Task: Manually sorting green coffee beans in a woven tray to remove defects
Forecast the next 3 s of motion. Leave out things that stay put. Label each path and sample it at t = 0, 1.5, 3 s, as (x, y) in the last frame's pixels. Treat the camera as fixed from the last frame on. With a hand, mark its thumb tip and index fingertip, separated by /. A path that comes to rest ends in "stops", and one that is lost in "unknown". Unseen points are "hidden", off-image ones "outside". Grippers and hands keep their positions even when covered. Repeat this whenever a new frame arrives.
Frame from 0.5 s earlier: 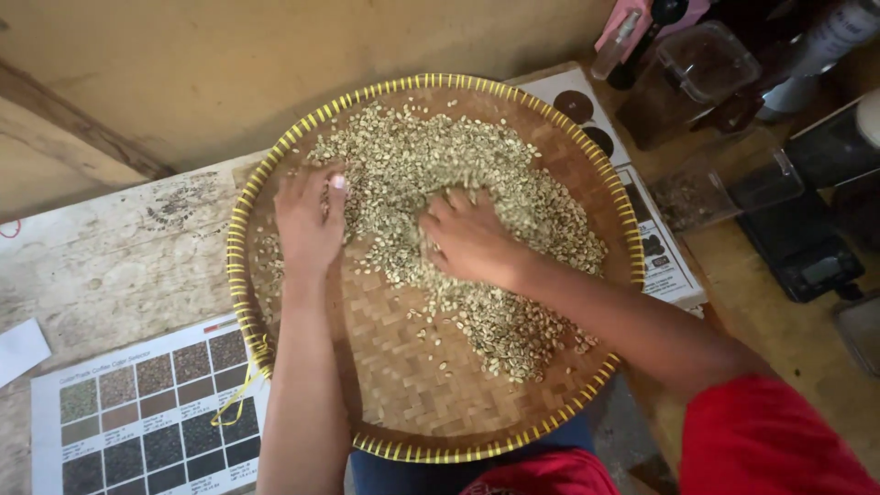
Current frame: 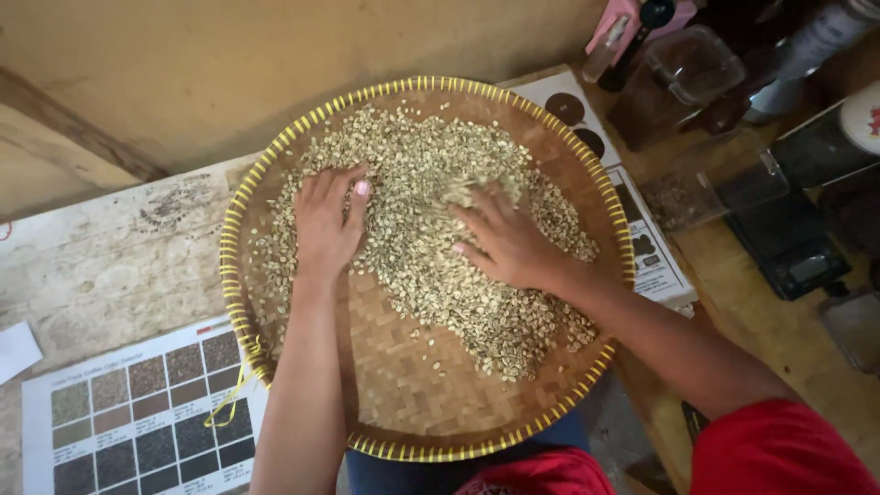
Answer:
left hand: (363, 188)/(365, 175) (398, 205)/(387, 176) (393, 202)/(384, 174)
right hand: (455, 248)/(449, 205) (434, 261)/(432, 260) (457, 240)/(441, 238)

